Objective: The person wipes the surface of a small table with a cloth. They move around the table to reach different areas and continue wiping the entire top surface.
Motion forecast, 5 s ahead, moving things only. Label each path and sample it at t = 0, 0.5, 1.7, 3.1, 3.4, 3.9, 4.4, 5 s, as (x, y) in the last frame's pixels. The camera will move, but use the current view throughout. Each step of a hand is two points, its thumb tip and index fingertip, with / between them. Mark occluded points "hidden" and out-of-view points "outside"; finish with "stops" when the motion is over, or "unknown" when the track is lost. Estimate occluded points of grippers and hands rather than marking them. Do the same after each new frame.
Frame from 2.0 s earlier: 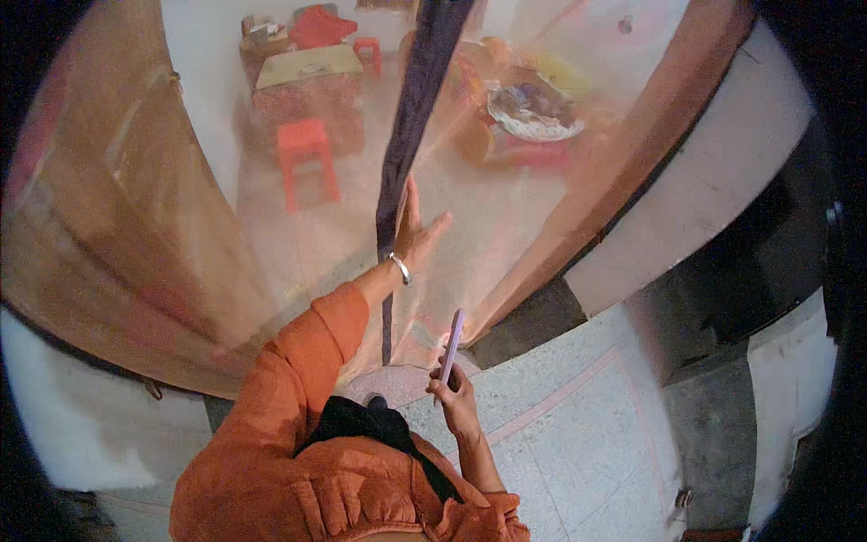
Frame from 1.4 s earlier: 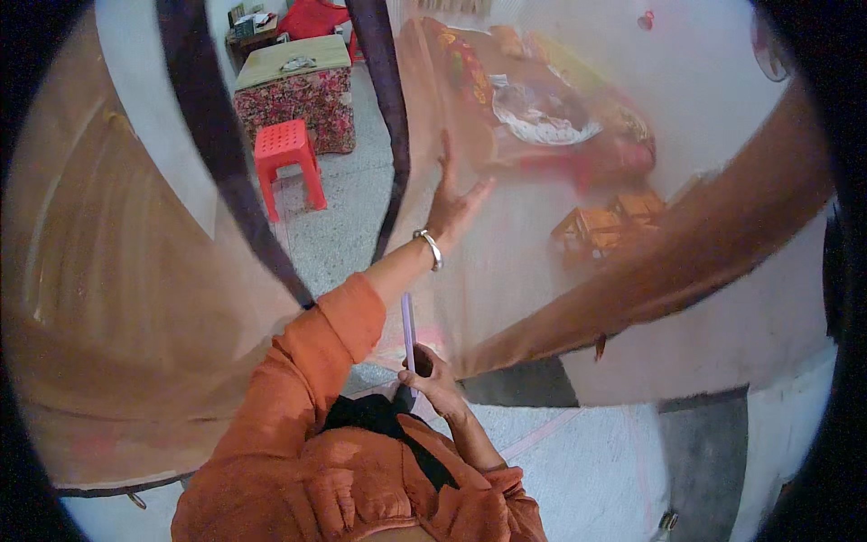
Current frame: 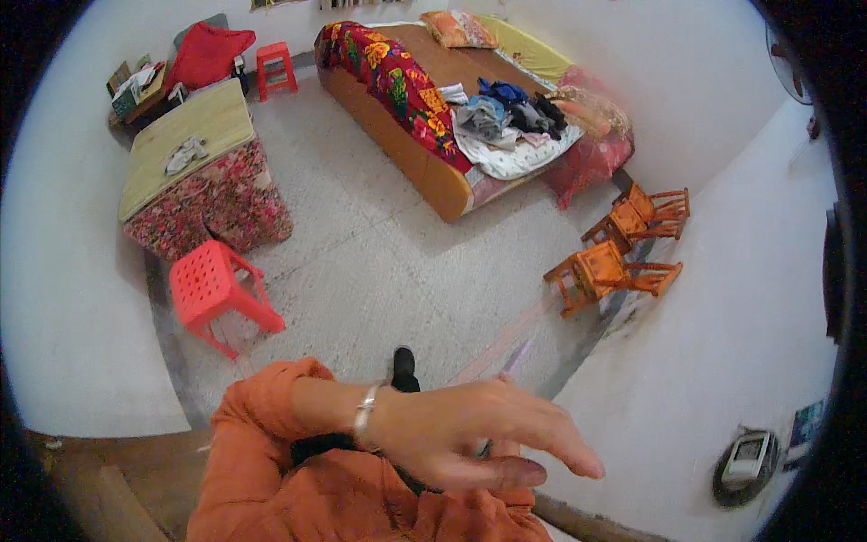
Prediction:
lilac smartphone: (512, 363) (465, 187) (389, 51) (375, 30) (375, 30) (375, 30) hidden hidden
left hand: (537, 495)/(597, 465) (431, 39)/outside (284, 46)/(288, 41) (279, 97)/(273, 90) (271, 138)/(264, 132) (214, 172)/(208, 166) (173, 160)/(172, 155) (168, 181)/(161, 173)
right hand: (501, 375)/(495, 381) (461, 210)/(457, 220) (385, 68)/(390, 73) (333, 117)/(325, 105) (299, 125)/(293, 117) (214, 133)/(206, 124) (190, 166)/(179, 163) (189, 163)/(181, 160)

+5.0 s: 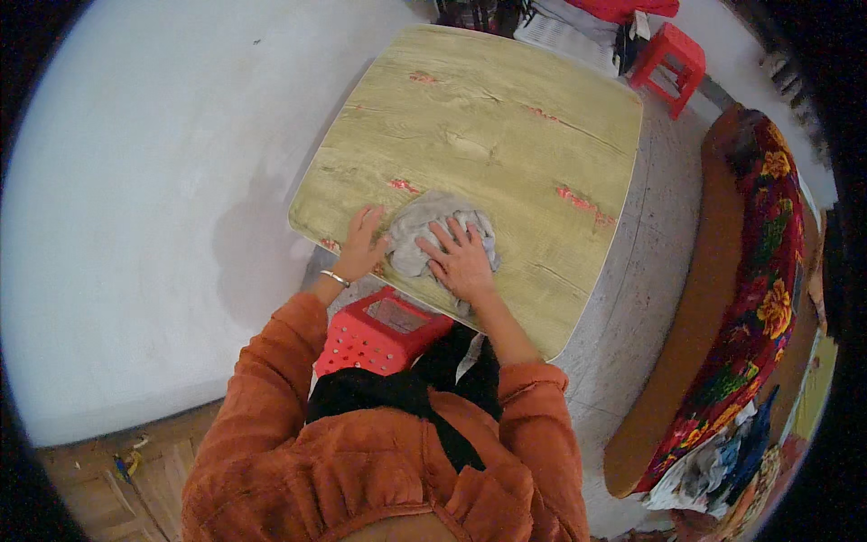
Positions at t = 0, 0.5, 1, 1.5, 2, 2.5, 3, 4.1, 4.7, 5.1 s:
grey wiping cloth: (439, 234) (441, 237) (443, 227) (454, 241) (546, 266) (516, 266) (519, 264) (490, 245) (412, 195) (376, 167)
left hand: (385, 239)/(382, 209) (369, 267)/(373, 223) (354, 257)/(376, 222) (358, 262)/(383, 244) (331, 215)/(354, 207) (331, 215)/(356, 207) (334, 211)/(358, 205) (347, 216)/(359, 209) (317, 237)/(300, 205) (311, 239)/(310, 240)
right hand: (432, 263)/(422, 241) (430, 259)/(421, 239) (429, 247)/(421, 226) (415, 233)/(432, 210) (530, 257)/(547, 246) (491, 261)/(509, 246) (497, 258)/(513, 237) (465, 253)/(475, 229) (382, 204)/(388, 175) (352, 180)/(351, 156)

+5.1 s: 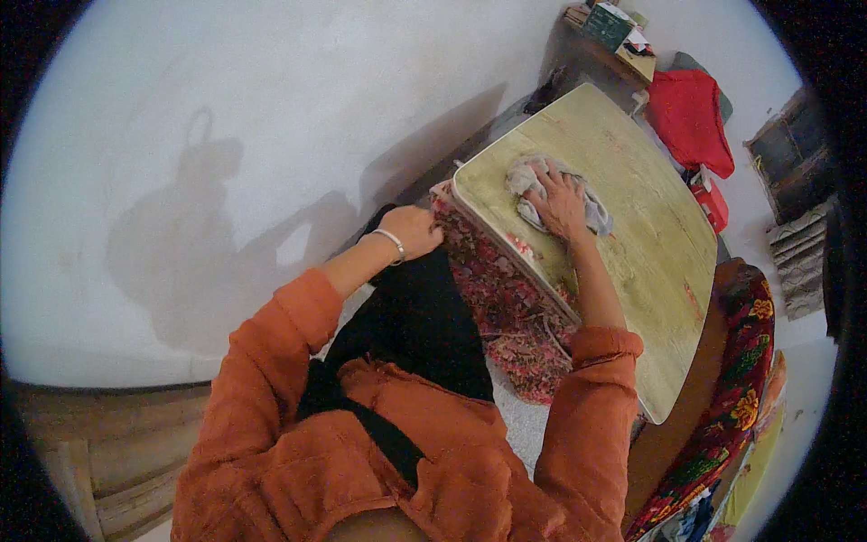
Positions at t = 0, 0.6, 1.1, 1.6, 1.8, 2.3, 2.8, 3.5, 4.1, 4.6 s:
grey wiping cloth: (555, 195) (532, 166) (511, 197) (559, 222) (506, 199) (540, 218) (560, 187) (569, 207) (583, 232) (518, 181)
left hand: (438, 232)/(424, 233) (440, 192)/(444, 189) (437, 196)/(448, 198) (435, 197)/(444, 198) (445, 201)/(449, 202) (436, 198)/(448, 199) (436, 196)/(447, 198) (432, 190)/(449, 195) stops
right hand: (528, 193)/(534, 168) (514, 174)/(517, 145) (491, 219)/(478, 181) (532, 240)/(534, 203) (478, 219)/(471, 184) (511, 238)/(511, 202) (539, 182)/(547, 160) (550, 204)/(558, 180) (560, 230)/(570, 203) (498, 185)/(500, 157)

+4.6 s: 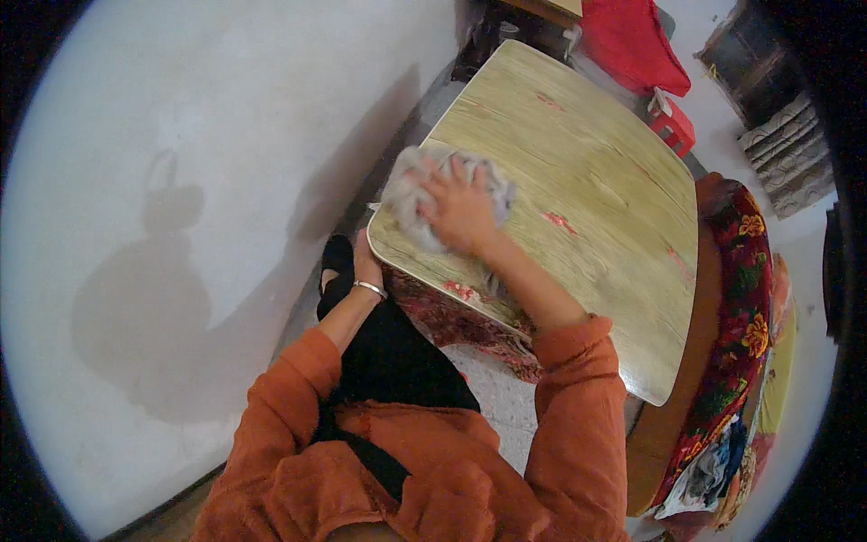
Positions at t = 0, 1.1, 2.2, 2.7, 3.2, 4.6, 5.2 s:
grey wiping cloth: (446, 196) (456, 140) (510, 277) (597, 322) (616, 268) (579, 217) (582, 197)
left hand: (363, 226)/(383, 221) (414, 194)/(395, 163) (410, 192)/(388, 177) (410, 188)/(387, 181) stops
right hand: (423, 209)/(418, 174) (435, 140)/(439, 116) (475, 311)/(481, 266) (570, 323)/(592, 293) (592, 248)/(609, 225) (543, 209)/(557, 180) (546, 181)/(562, 158)

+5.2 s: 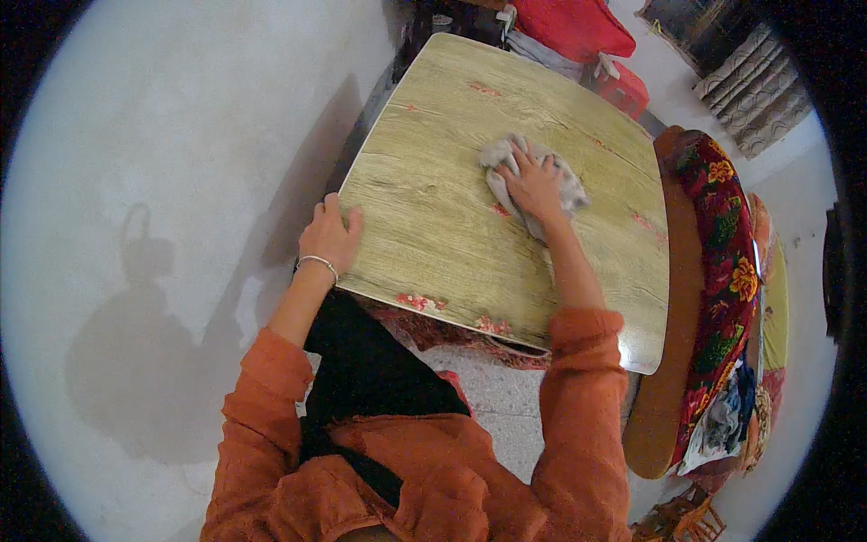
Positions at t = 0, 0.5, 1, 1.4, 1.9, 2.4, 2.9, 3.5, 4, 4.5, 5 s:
grey wiping cloth: (532, 180) (492, 186) (399, 174) (438, 113) (435, 129) (376, 193) (514, 238) (525, 264) (478, 253) (502, 216) (593, 323)
left hand: (357, 210)/(334, 205) (356, 212)/(334, 205) (356, 214)/(333, 206) (357, 215)/(335, 213) (359, 216)/(337, 209) (306, 201)/(305, 186) (357, 198)/(343, 199) (357, 205)/(335, 209) stops
right hand: (492, 172)/(505, 145) (465, 187)/(468, 158) (380, 195)/(367, 163) (394, 116)/(402, 93) (404, 132)/(405, 110) (354, 226)/(336, 197) (502, 254)/(496, 224) (504, 275)/(507, 235) (451, 277)/(450, 234) (463, 222)/(470, 190) (571, 323)/(588, 293)

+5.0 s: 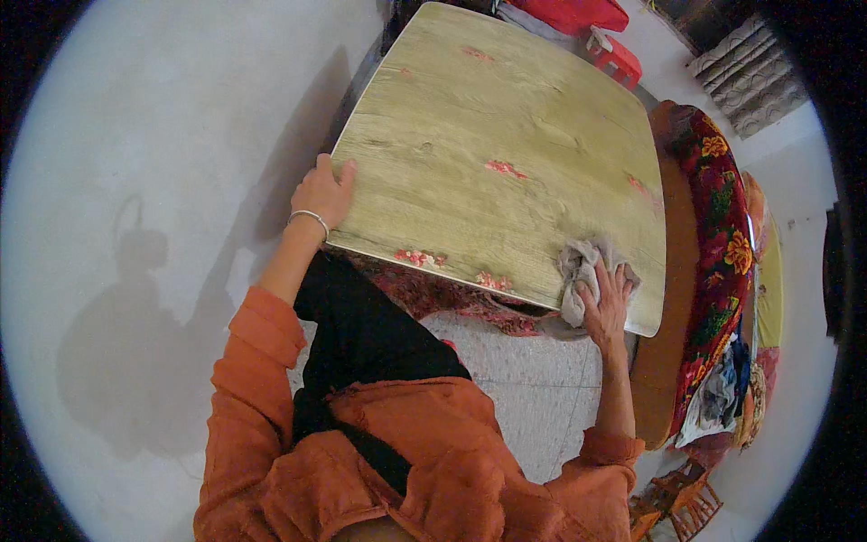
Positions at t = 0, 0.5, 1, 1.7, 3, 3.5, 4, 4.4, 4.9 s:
grey wiping cloth: (593, 285) (409, 228) (555, 286) (340, 205) (427, 155) (533, 154) (503, 204) (449, 128) (481, 131)
left hand: (351, 164)/(328, 171) (350, 160)/(327, 168) (352, 162)/(329, 170) (263, 145)/(281, 151) (359, 177)/(335, 147) stops
right hand: (572, 284)/(588, 254) (367, 248)/(366, 206) (532, 317)/(535, 271) (290, 205)/(303, 179) (409, 163)/(402, 129) (512, 137)/(525, 116) (484, 202)/(483, 167) (413, 122)/(419, 97) (518, 100)/(488, 96)

